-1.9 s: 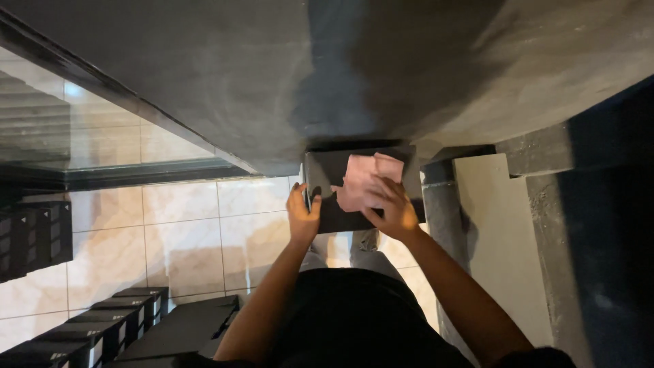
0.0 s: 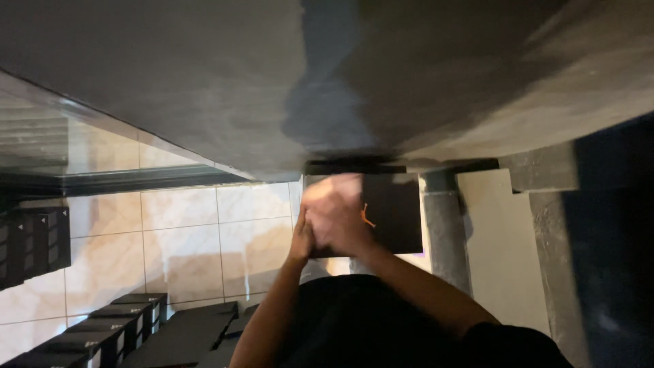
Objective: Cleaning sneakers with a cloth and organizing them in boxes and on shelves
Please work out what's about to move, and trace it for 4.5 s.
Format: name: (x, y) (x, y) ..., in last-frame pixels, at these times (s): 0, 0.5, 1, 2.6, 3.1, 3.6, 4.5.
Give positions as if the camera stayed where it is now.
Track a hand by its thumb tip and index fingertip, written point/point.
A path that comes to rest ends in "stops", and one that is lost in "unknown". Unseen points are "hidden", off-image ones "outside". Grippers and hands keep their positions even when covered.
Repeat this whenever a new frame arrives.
pink cleaning cloth: (333, 204) (336, 215) (344, 226) (332, 280) (284, 202) (306, 245) (370, 172)
black Jordan shoebox: (364, 215) (366, 216) (365, 216) (369, 217) (371, 212) (366, 208) (378, 201)
left hand: (308, 216)/(304, 200) (312, 218)/(306, 201) (311, 218)/(303, 199) (315, 220)/(312, 217) (297, 199)/(279, 189) (313, 240)/(307, 234) (393, 177)/(372, 161)
right hand: (339, 223)/(330, 206) (327, 236)/(323, 216) (340, 251)/(328, 237) (342, 276)/(340, 274) (404, 213)/(433, 187) (391, 222)/(424, 184) (435, 198)/(432, 190)

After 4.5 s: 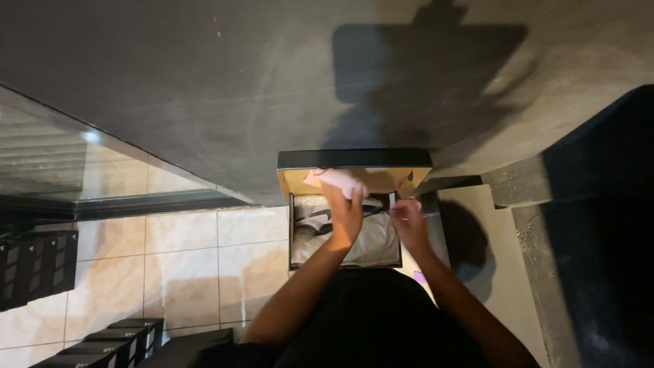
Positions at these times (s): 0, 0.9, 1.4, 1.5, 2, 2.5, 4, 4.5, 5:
pink cleaning cloth: (335, 182) (314, 184) (330, 182) (371, 182) (382, 173) (383, 176) (404, 231) (334, 269) (340, 272)
left hand: (357, 186)/(336, 171) (275, 175)/(277, 166) (278, 173)/(280, 165) (279, 175)/(281, 165) (273, 179)/(278, 170) (272, 179)/(278, 169) (330, 226)/(328, 198) (335, 226)/(333, 202) (338, 227)/(336, 201)
right hand: (403, 207)/(400, 200) (298, 198)/(303, 185) (312, 194)/(319, 186) (355, 184)/(367, 175) (373, 171)/(398, 169) (377, 177)/(398, 170) (404, 228)/(405, 221) (350, 254)/(360, 247) (326, 271)/(335, 263)

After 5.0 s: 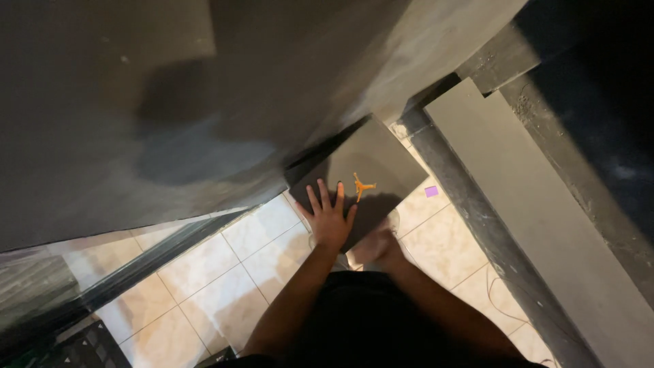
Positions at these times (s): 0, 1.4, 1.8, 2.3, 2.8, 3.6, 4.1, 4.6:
pink cleaning cloth: (372, 243) (289, 197) (307, 259) (305, 224) (304, 215) (313, 217) (285, 251) (339, 219)
black Jordan shoebox: (359, 186) (350, 215) (366, 218) (439, 358) stops
gray, black and white sneaker: hidden hidden hidden (343, 180) (344, 181) (404, 184) (413, 169) (366, 181)
left hand: (355, 209)/(341, 186) (295, 193)/(275, 182) (323, 235)/(305, 229) (298, 199)/(272, 195) (299, 198)/(274, 188) (317, 208)/(284, 188) (291, 245)/(264, 233) (369, 237)/(371, 225)
right hand: (360, 249)/(363, 237) (378, 177)/(402, 145) (405, 174)/(411, 165) (368, 183)/(364, 171) (350, 182)/(345, 160) (445, 176)/(432, 153) (485, 184)/(466, 161) (419, 220)/(397, 178)

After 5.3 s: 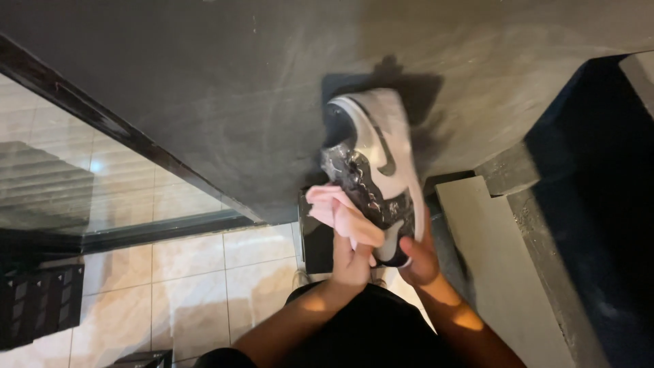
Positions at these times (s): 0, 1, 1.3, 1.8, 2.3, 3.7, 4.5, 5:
pink cleaning cloth: (341, 215) (366, 141) (342, 145) (350, 219) (366, 216) (419, 146) (391, 276) (423, 302)
gray, black and white sneaker: (376, 174) (380, 207) (378, 203) (374, 175) (424, 199) (367, 215) (391, 197) (368, 218)
left hand: (359, 234)/(358, 222) (381, 182)/(387, 161) (347, 146)/(362, 119) (347, 195)/(362, 178) (376, 232)/(369, 180) (350, 212)/(378, 211) (363, 226)/(351, 183) (363, 244)/(347, 211)
right hand: (400, 246)/(407, 196) (395, 277)/(414, 225) (397, 273)/(416, 224) (362, 271)/(397, 216) (420, 267)/(434, 197) (399, 177)/(377, 183) (355, 253)/(348, 248) (409, 288)/(411, 272)

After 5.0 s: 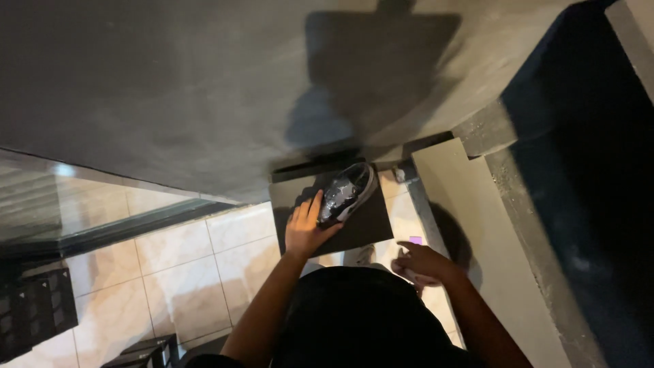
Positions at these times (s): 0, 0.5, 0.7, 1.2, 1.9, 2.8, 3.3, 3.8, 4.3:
pink cleaning cloth: (411, 271) (395, 259) (389, 261) (450, 353) hidden hidden hidden (542, 215) (385, 177)
black Jordan shoebox: (331, 211) (344, 213) (340, 211) (419, 241) hidden hidden hidden hidden hidden
gray, black and white sneaker: (345, 195) (343, 209) (344, 209) (424, 230) hidden hidden hidden hidden hidden
left hand: (342, 224)/(321, 192) (293, 197)/(277, 188) (298, 203)/(284, 201) (368, 183)/(364, 163) unknown
right hand: (396, 260)/(398, 242) (389, 234)/(393, 218) (387, 238)/(395, 223) (445, 332)/(485, 314) unknown

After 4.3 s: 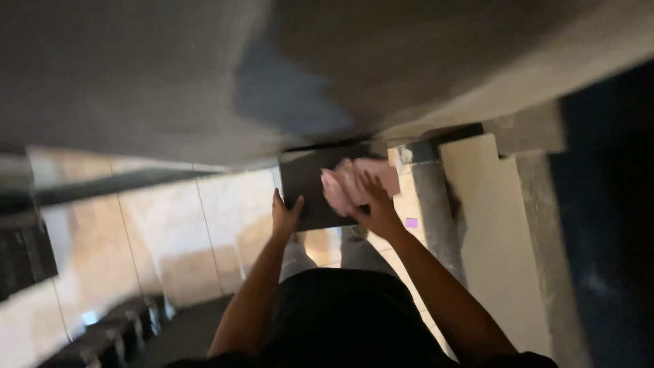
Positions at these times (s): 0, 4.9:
pink cleaning cloth: (358, 184) (289, 235)
black Jordan shoebox: (333, 189) (306, 181)
left hand: (305, 196)/(282, 187) (260, 196)/(256, 188)
right hand: (351, 208)/(357, 174) (270, 240)/(278, 229)

